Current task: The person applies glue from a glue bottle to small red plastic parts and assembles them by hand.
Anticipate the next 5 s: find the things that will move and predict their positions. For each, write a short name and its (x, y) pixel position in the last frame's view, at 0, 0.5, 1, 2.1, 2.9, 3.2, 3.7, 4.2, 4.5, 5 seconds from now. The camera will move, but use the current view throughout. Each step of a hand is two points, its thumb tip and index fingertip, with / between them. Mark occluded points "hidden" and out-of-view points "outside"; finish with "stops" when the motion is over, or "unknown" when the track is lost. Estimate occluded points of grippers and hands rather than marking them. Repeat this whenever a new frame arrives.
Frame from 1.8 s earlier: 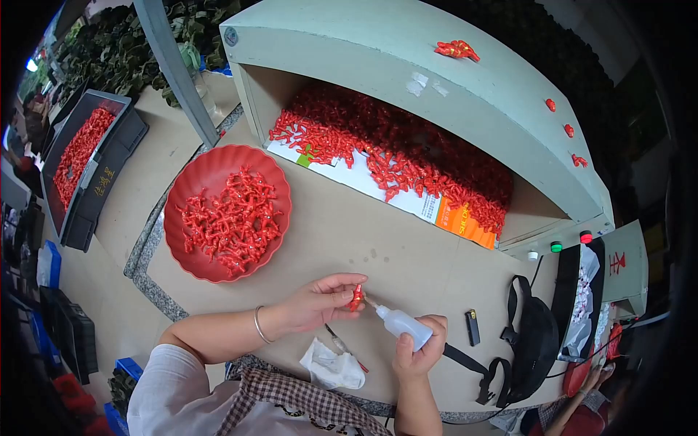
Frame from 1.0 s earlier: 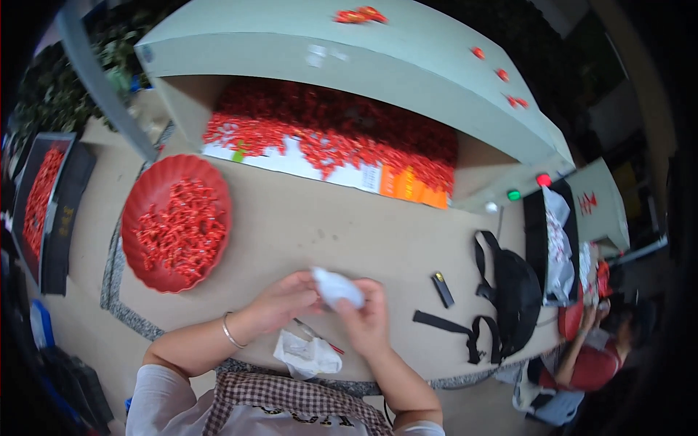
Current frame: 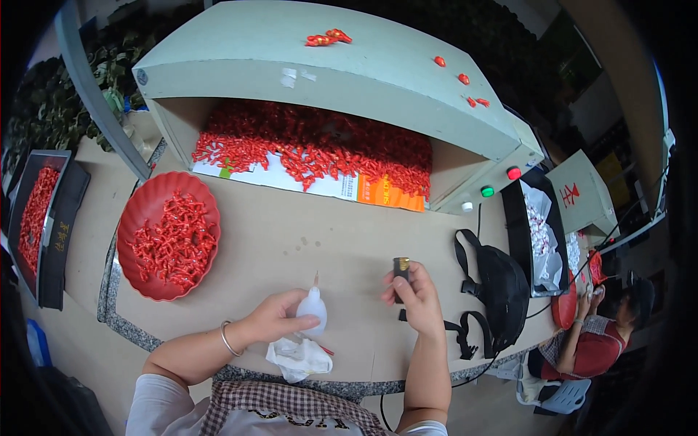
white plastic glue bottle: (312, 312) (316, 315) (318, 316) (318, 316) (308, 294) (338, 277) (336, 280) (385, 280) (358, 288) (338, 285)
black lighter: (400, 278) (359, 268) (345, 284) (342, 284) (428, 292) stops
red and gold plastic figure body: hidden hidden hidden hidden hidden (298, 292) (308, 282) (301, 286) (305, 281) (320, 296)
left hand: (314, 321)/(317, 304) (320, 325)/(322, 311) (322, 327)/(323, 316) (321, 329)/(323, 316) (313, 297)/(316, 286) (294, 281)/(307, 270) (299, 286)/(310, 272) (296, 285)/(308, 269) (294, 285)/(305, 270) (315, 305)/(325, 289)
right hand: (401, 276)/(398, 269) (355, 277)/(350, 266) (352, 270)/(342, 283) (353, 269)/(345, 281) (349, 305)/(354, 279) (337, 289)/(336, 278) (329, 292)/(330, 275) (395, 283)/(388, 266) (365, 295)/(366, 279) (350, 289)/(338, 278)

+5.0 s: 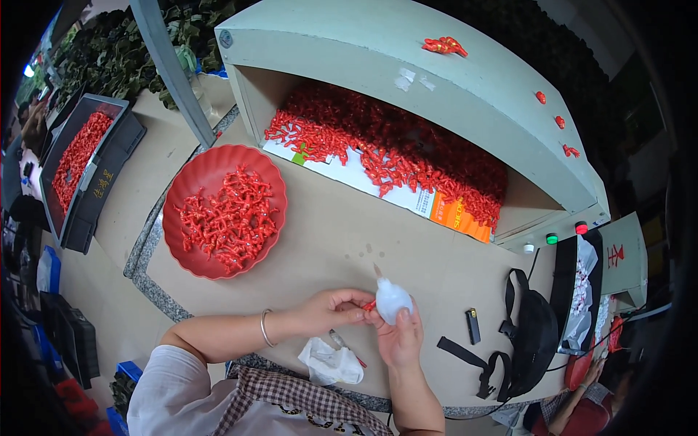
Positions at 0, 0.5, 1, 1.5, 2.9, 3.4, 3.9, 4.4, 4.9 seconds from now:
white plastic glue bottle: (393, 301) (415, 314) (406, 321) (401, 321) (404, 321) (415, 318) (497, 297) stops
red and gold plastic figure body: (369, 306) (357, 297) stops
left hand: (362, 314)/(376, 300) (350, 300)/(367, 279) (347, 297)/(365, 276) (347, 298)/(365, 277) (346, 299)/(363, 277) (348, 298)/(365, 276) (344, 301)/(359, 277) (345, 299)/(360, 276) (348, 296)/(366, 274)
right hand: (404, 309)/(394, 294) (419, 322)/(426, 305) (403, 329)/(418, 316) (399, 328)/(416, 315) (401, 328)/(418, 317) (415, 323)/(426, 311) (482, 299)/(495, 290) (505, 312)/(520, 306) (360, 190)/(360, 183)

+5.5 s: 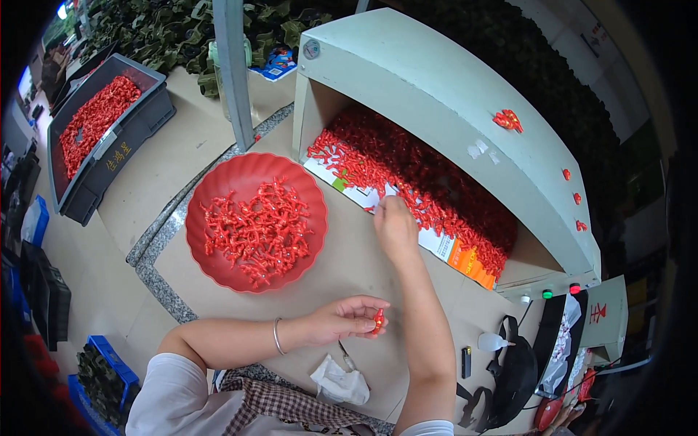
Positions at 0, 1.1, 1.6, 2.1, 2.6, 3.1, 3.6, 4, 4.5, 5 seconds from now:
small red plastic limb: hidden (402, 336) (395, 336) (382, 343) (382, 341) (380, 338) (379, 336) stops
left hand: (371, 324)/(388, 305) (372, 332)/(388, 314) (370, 337)/(385, 322) (370, 338)/(385, 327) (370, 335)/(385, 327) (370, 335)/(383, 328) (369, 333)/(381, 326) (369, 332)/(382, 324) stops
right hand: (381, 209)/(384, 205) (408, 336)/(406, 332) (400, 340)/(398, 339) (386, 346)/(390, 344) (383, 343)/(389, 343) (388, 347)/(386, 345) (385, 343)/(387, 342) (383, 340)/(388, 340) (383, 336)/(387, 333) (382, 336)/(387, 333)

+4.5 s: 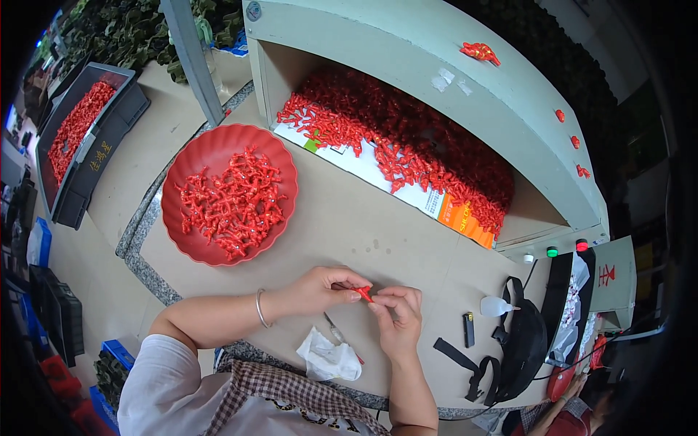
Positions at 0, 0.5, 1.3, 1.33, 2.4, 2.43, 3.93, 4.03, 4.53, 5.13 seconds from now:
white plastic glue bottle: (494, 306) (494, 306) (494, 306) (494, 306) (494, 306) (494, 306) (494, 306) (494, 306) (490, 305) (433, 317)
red and gold plastic figure body: (362, 291) (362, 291) (363, 298) (363, 298) (361, 291) (361, 291) (367, 300) (368, 304) (360, 297) (360, 295)
small red plastic limb: (369, 299) (369, 298) (368, 304) (368, 305) (368, 298) (368, 298) hidden hidden hidden (354, 304)
left hand: (357, 296)/(369, 285) (356, 296)/(368, 285) (356, 300)/(369, 292) (356, 300)/(369, 292) (357, 296)/(366, 286) (357, 296)/(366, 286) (364, 310)/(380, 282) (362, 311)/(383, 289) (353, 299)/(368, 282) (351, 290)/(370, 275)
right hand: (372, 303)/(376, 299) (371, 303)/(376, 299) (371, 308)/(375, 307) (371, 309)/(374, 307) (371, 304)/(375, 299) (372, 304)/(374, 298) (377, 303)/(385, 291) (377, 305)/(385, 292) (489, 312)/(507, 308) (431, 327)/(439, 304)

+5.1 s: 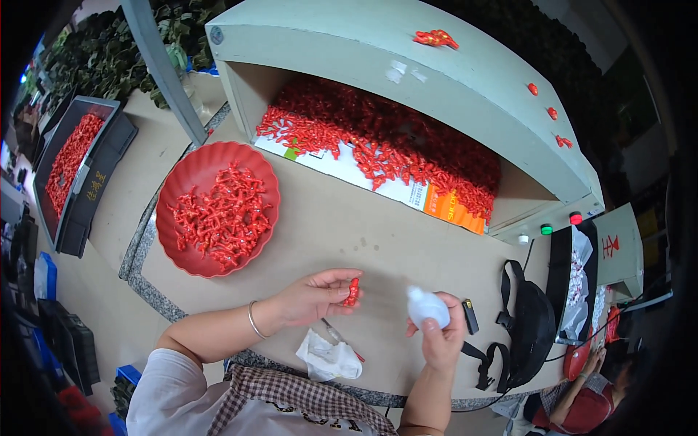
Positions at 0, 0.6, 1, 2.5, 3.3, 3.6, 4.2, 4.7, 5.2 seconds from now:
white plastic glue bottle: (428, 308) (401, 315) (397, 315) (396, 315) (495, 288) stops
right hand: (425, 318)/(432, 295) (394, 323)/(413, 309) (392, 322)/(410, 308) (390, 323)/(410, 309) (487, 285)/(499, 282) (502, 298)/(521, 291) (460, 198)/(463, 178) (465, 205)/(460, 183) (446, 213)/(450, 208)

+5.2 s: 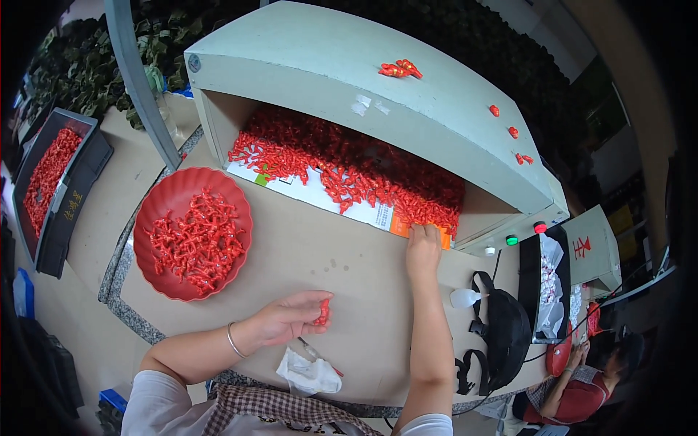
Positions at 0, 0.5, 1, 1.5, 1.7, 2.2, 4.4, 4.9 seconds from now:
small red plastic limb: hidden (352, 317) (334, 319) (333, 318) (334, 317) (335, 324) (332, 326) (331, 316)
left hand: (314, 310)/(329, 294) (320, 314)/(332, 294) (323, 319)/(335, 303) (323, 320)/(334, 304) (323, 320)/(335, 306) (323, 322)/(334, 309) (322, 325)/(332, 313) (322, 316)/(330, 301)
right hand: (412, 230)/(415, 226) (356, 325)/(357, 319) (340, 327)/(339, 322) (340, 326)/(335, 323) (341, 325)/(339, 321) (337, 326)/(341, 326) (334, 330)/(336, 331) (334, 320)/(338, 316)

